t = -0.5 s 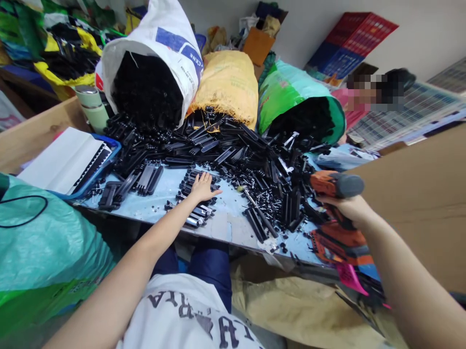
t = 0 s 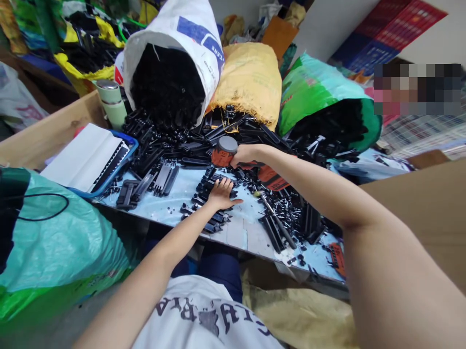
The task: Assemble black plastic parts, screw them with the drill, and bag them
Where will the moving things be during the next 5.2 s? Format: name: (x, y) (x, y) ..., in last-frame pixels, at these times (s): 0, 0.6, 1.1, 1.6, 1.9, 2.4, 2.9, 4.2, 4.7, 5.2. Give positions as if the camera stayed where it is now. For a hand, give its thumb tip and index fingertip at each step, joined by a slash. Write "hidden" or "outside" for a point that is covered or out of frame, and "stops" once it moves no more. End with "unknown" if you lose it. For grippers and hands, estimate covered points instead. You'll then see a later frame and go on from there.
orange and gray cordless drill: (246, 162) (240, 166) (233, 178) (226, 192) (216, 202) (275, 181) (282, 179) (280, 186) (276, 198) (269, 210)
left hand: (242, 200)/(232, 183) (243, 201)/(233, 184) (232, 221)/(225, 198) (232, 220)/(225, 198) (232, 219)/(226, 196) (231, 201)/(223, 186) (229, 192)/(226, 181) (220, 233)/(217, 200) stops
right hand: (234, 168)/(235, 167) (228, 177)/(229, 176) (222, 188)/(224, 187) (214, 205)/(213, 201) (206, 212)/(207, 208) (250, 184)/(253, 180) (264, 177)/(265, 173) (258, 194)/(262, 190) (258, 205)/(259, 203) (254, 219)/(254, 215)

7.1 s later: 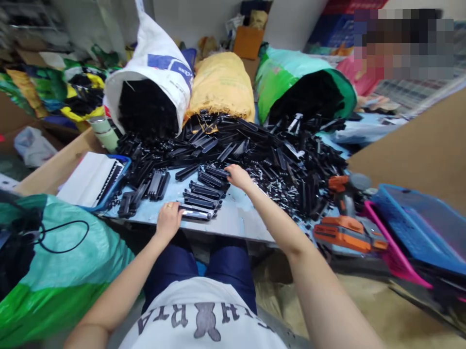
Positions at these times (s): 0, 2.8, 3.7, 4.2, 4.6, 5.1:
short black plastic connector: hidden hidden (151, 163) (182, 191) (193, 204) (200, 214)
long black plastic channel: hidden hidden (195, 181) (195, 178) (222, 203) (223, 218)
left hand: (184, 210)/(183, 207) outside (151, 166)/(147, 164) (179, 197)/(180, 189) (192, 208)/(193, 203) (203, 217)/(203, 208)
right hand: (229, 177)/(225, 171) (153, 244)/(152, 238) (214, 185)/(206, 178) (192, 181)/(192, 173) (216, 200)/(219, 187) (226, 224)/(225, 214)

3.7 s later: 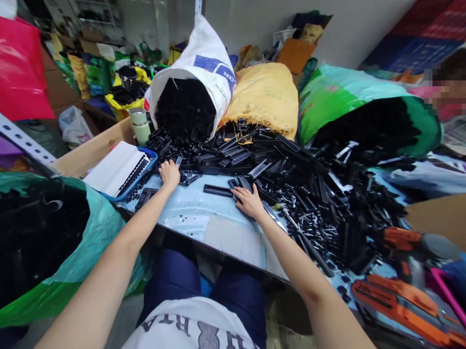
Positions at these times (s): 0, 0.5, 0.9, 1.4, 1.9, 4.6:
short black plastic connector: (177, 163) (205, 200) (213, 217) (220, 231) (231, 223) hidden
long black plastic channel: (218, 191) (218, 188) (245, 224) (243, 242) (244, 232) hidden
left hand: (176, 166)/(172, 163) (200, 206)/(202, 198) (212, 221)/(213, 216) (224, 236)/(225, 225) (230, 223)/(230, 218) (202, 184)/(198, 183)
right hand: (237, 201)/(231, 191) (216, 191)/(217, 183) (241, 221)/(246, 206) (247, 250)/(247, 238) (243, 223)/(240, 213) unknown

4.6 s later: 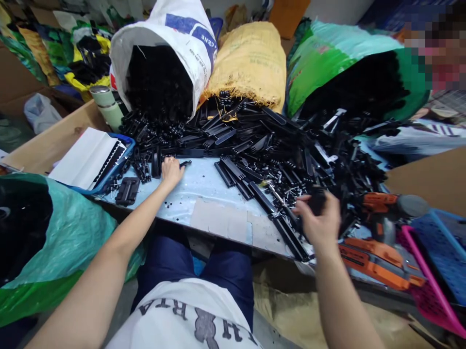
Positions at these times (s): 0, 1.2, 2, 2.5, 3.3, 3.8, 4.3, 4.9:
black plastic channel with connector: hidden (223, 207) (222, 210) (223, 212) (215, 214) (216, 214) (213, 214) (230, 214)
thin black plastic strut: hidden hidden hidden (330, 156) (278, 215) (241, 231) (236, 227) (244, 230)
left hand: (185, 168)/(182, 168) (213, 201)/(218, 194) (212, 210)/(220, 205) (212, 210)/(219, 204) (249, 219)/(253, 213) (234, 228)/(234, 216) (232, 233)/(230, 217) (273, 176)/(275, 176)

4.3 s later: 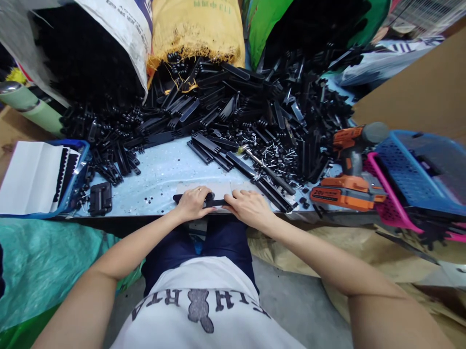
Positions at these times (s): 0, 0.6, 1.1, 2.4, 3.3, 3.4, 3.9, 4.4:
black plastic channel with connector: (192, 198) (208, 193) (208, 193) (205, 192) (206, 196) (206, 195) (211, 212) (210, 216)
thin black plastic strut: (218, 203) (228, 203) (239, 199) (223, 198) (227, 199) (226, 200) (229, 212) hidden
left hand: (216, 210)/(211, 195) (244, 142)/(247, 142) (230, 145)/(229, 145) (206, 202)/(208, 188) (221, 205)/(217, 192) (222, 206)/(217, 193) (208, 208)/(199, 205) (203, 213)/(202, 199)
right hand: (224, 206)/(229, 202) (232, 205)/(232, 198) (264, 164)/(262, 160) (223, 189)/(220, 192) (226, 204)/(221, 190) (227, 206)/(220, 194) (231, 218)/(241, 210) (191, 183)/(187, 184)

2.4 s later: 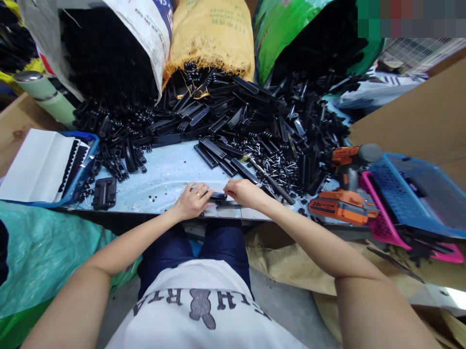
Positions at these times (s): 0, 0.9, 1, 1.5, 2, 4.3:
black plastic channel with connector: (210, 195) (211, 198) (211, 198) (215, 215) (215, 218) (188, 165)
thin black plastic strut: (226, 203) (229, 204) (228, 204) (231, 217) hidden hidden
left hand: (210, 204)/(213, 191) (224, 209)/(221, 196) (225, 210)/(221, 197) (212, 210)/(203, 207) (208, 215)/(207, 201) (191, 197)/(191, 191)
right hand: (228, 194)/(225, 196) (230, 208)/(225, 194) (230, 210)/(224, 198) (236, 221)/(244, 215) (198, 185)/(193, 185) (208, 200)/(208, 188)

